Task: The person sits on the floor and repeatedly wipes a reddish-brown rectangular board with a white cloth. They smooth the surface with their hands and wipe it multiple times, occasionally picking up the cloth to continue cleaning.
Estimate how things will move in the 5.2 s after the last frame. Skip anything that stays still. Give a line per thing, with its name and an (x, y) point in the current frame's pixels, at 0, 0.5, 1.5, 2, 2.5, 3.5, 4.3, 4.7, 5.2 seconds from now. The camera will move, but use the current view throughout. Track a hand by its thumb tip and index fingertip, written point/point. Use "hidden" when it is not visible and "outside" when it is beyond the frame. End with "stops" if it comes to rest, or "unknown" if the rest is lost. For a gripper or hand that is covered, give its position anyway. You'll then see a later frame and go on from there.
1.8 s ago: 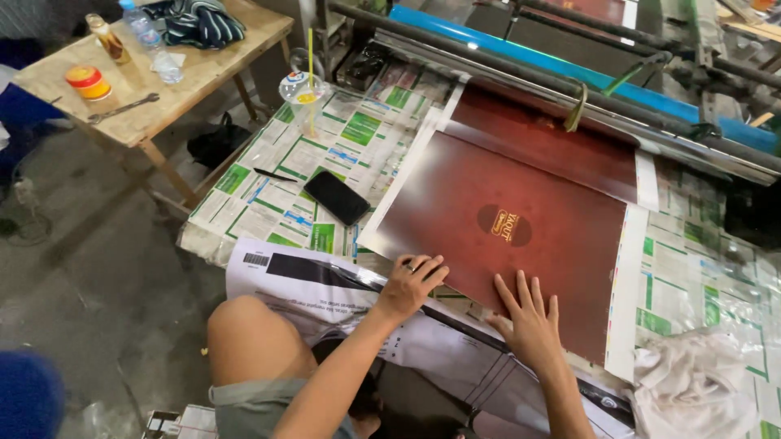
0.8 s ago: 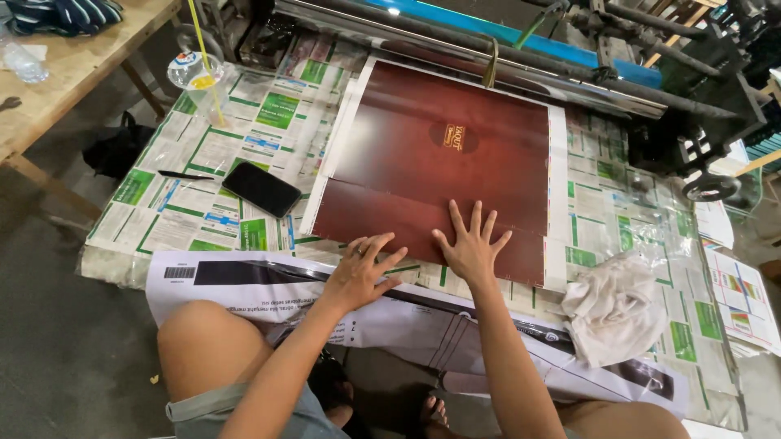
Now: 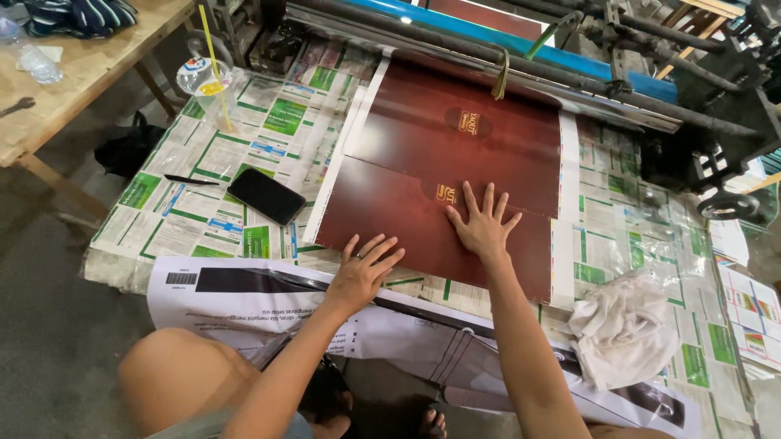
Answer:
white cloth: (625, 329) (625, 329) (625, 329) (625, 329) (625, 329) (625, 329) (630, 322) (632, 253) (384, 151)
reddish-brown printed sheet: (466, 123) (497, 13) (497, 13) (497, 13) hidden hidden hidden hidden hidden
reddish-brown printed sheet: (437, 210) (437, 210) (465, 229) (470, 206) (474, 172) (473, 131) (488, 103) (488, 103) hidden
left hand: (387, 271)/(402, 251) (380, 272)/(402, 251) (402, 285)/(406, 258) (408, 302)/(416, 270) (407, 300)/(413, 269) (404, 298)/(410, 268) (465, 236)/(457, 196) (450, 218)/(449, 212) (354, 212)/(350, 188)
right hand: (447, 211)/(467, 183) (444, 218)/(462, 187) (466, 278)/(460, 262) (465, 276)/(463, 256) (445, 262)/(465, 231) (457, 215)/(474, 189) (605, 317)/(647, 313) (593, 251)/(611, 253) (378, 192)/(384, 161)

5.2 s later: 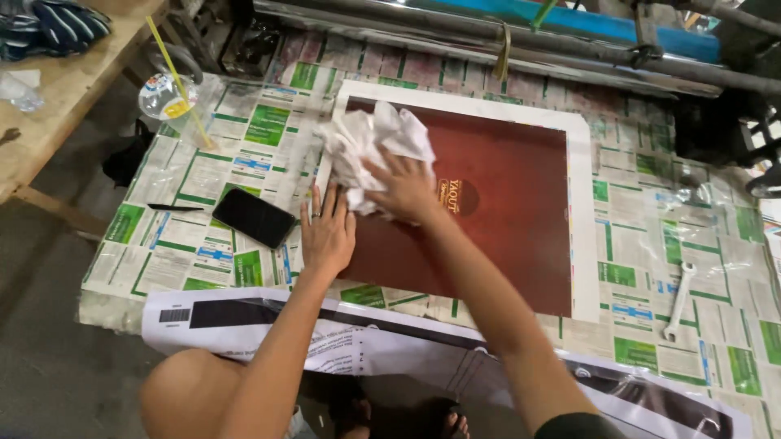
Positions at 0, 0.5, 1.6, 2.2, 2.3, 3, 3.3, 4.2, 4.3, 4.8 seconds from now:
white cloth: (376, 149) (338, 141) (514, 227) (634, 293) (660, 322) (673, 338) stops
reddish-brown printed sheet: (449, 198) (449, 198) (449, 198) (449, 198) (449, 198) (463, 180) (467, 151) (473, 93) stops
left hand: (350, 217)/(343, 192) (351, 218)/(338, 190) (343, 191)/(331, 171) (376, 240)/(347, 184) (372, 228)/(350, 181) (423, 326)/(416, 277) stops
right hand: (375, 191)/(379, 156) (328, 173)/(330, 140) (465, 221)/(506, 214) (593, 287)/(618, 282) (613, 290)/(666, 299) (478, 270)/(477, 248) (452, 253)/(469, 216) (451, 252)/(462, 214) (496, 243)/(510, 212) (414, 230)/(416, 194)

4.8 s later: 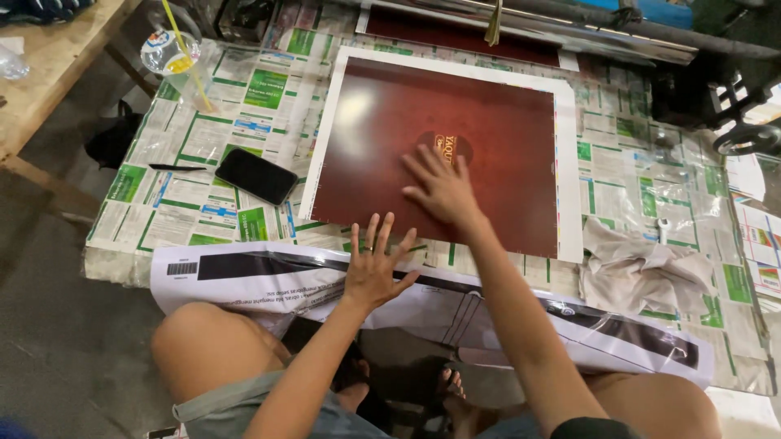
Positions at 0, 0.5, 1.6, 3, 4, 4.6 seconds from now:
reddish-brown printed sheet: (443, 151) (443, 151) (449, 130) (460, 51) hidden hidden
right hand: (406, 188)/(408, 155) (415, 175)/(435, 146) (443, 248)/(456, 211) (366, 178)/(378, 143) (531, 211)/(475, 185) (528, 220)/(468, 185)

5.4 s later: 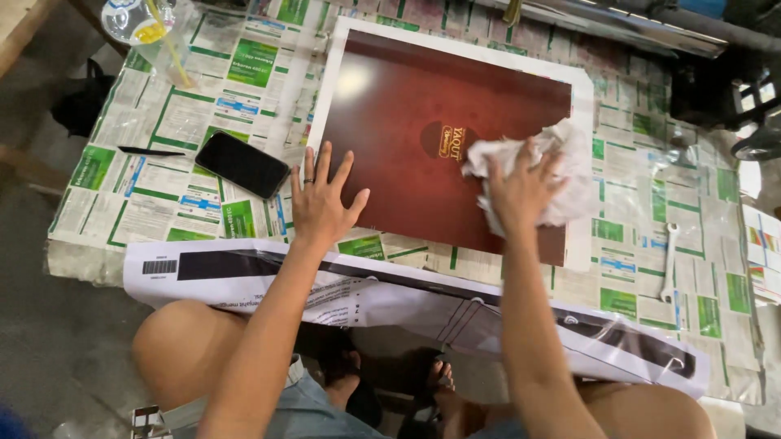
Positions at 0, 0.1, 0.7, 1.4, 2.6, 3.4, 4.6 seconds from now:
white cloth: (537, 177) (435, 145) (332, 88) (424, 164) (581, 297) stops
reddish-brown printed sheet: (449, 143) (449, 143) (449, 143) (449, 143) (449, 143) (450, 163) (463, 153)
left hand: (365, 193)/(350, 153) (363, 195)/(349, 156) (363, 201)/(343, 160) (343, 187)/(340, 167) (375, 215)/(345, 165) (390, 225)/(395, 209) (400, 256)/(404, 229)
right hand: (491, 157)/(531, 139) (390, 148)/(416, 118) (302, 118)/(319, 95) (384, 190)/(398, 157) (691, 329)/(635, 250) (596, 253)/(535, 171) (459, 223)/(452, 200)

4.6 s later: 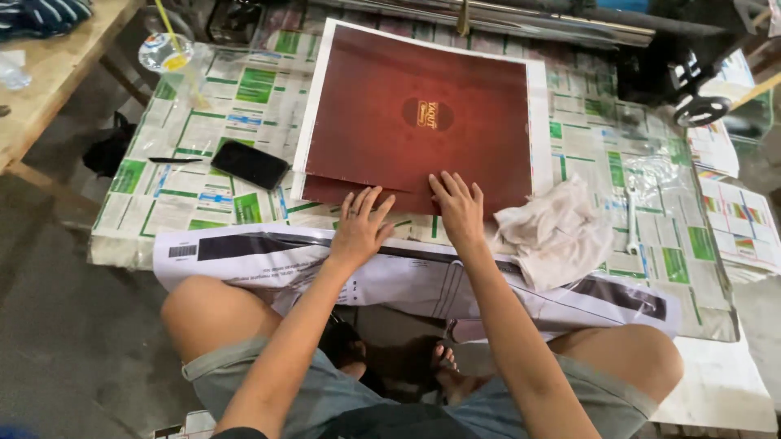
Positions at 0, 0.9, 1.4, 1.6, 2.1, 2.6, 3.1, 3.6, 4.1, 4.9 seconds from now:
white cloth: (555, 234) (555, 234) (555, 234) (576, 228) (328, 146) (407, 140) (621, 251) stops
reddish-brown printed sheet: (426, 115) (428, 59) (399, 46) (399, 46) hidden hidden hidden hidden hidden hidden
reddish-brown printed sheet: (409, 202) (409, 202) (409, 202) (409, 202) (409, 202) (409, 202) (409, 202) (420, 142) (427, 114) (434, 49)
left hand: (393, 227)/(394, 202) (388, 225)/(393, 203) (377, 229)/(377, 206) (389, 234)/(392, 208) (389, 243)/(385, 231) (383, 242)/(388, 214) (385, 220)/(395, 203) (380, 199)/(391, 187) (398, 233)/(398, 206) (387, 225)/(398, 206)
right hand: (441, 195)/(433, 176) (431, 141)/(443, 115) (479, 183)/(503, 148) (566, 231)/(582, 222) (303, 164)/(296, 132) (382, 146)/(406, 117) (585, 232)/(638, 212) (453, 201)/(445, 191) (437, 210)/(438, 186) (438, 153)/(454, 123)

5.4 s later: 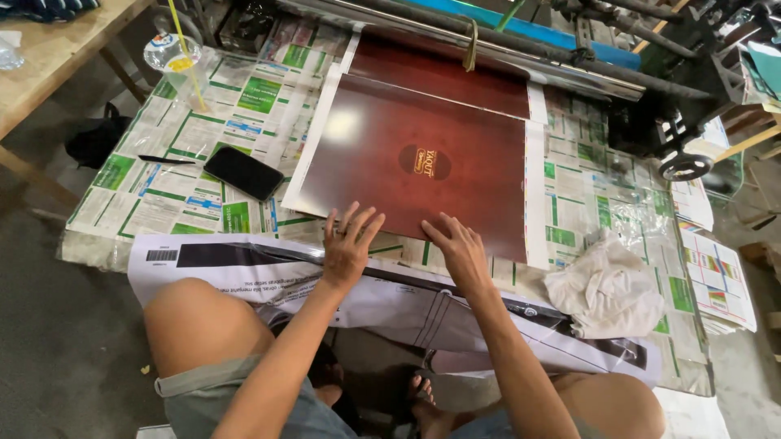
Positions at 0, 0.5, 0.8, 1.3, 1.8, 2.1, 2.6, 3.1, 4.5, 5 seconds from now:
reddish-brown printed sheet: (423, 162) (431, 148) (432, 127) (433, 106) (434, 85) (440, 68) (440, 68) (440, 68) (440, 68) hidden
reddish-brown printed sheet: hidden (392, 210) (392, 210) (392, 210) (392, 210) (392, 210) (424, 147) (425, 127) (441, 77) (443, 78)
left hand: (364, 234)/(380, 215) (385, 266)/(383, 231) (379, 263)/(380, 234) (378, 261)/(380, 232) (379, 259)/(381, 230) (379, 257)/(382, 228) (386, 265)/(390, 233) stops
right hand: (444, 243)/(424, 222) (425, 251)/(439, 220) (425, 220)/(440, 194) (428, 198)/(443, 172) (430, 170)/(448, 144) (413, 240)/(432, 198) (461, 209)/(454, 195) (425, 225)/(441, 194) (434, 172)/(452, 146) (436, 247)/(434, 210)

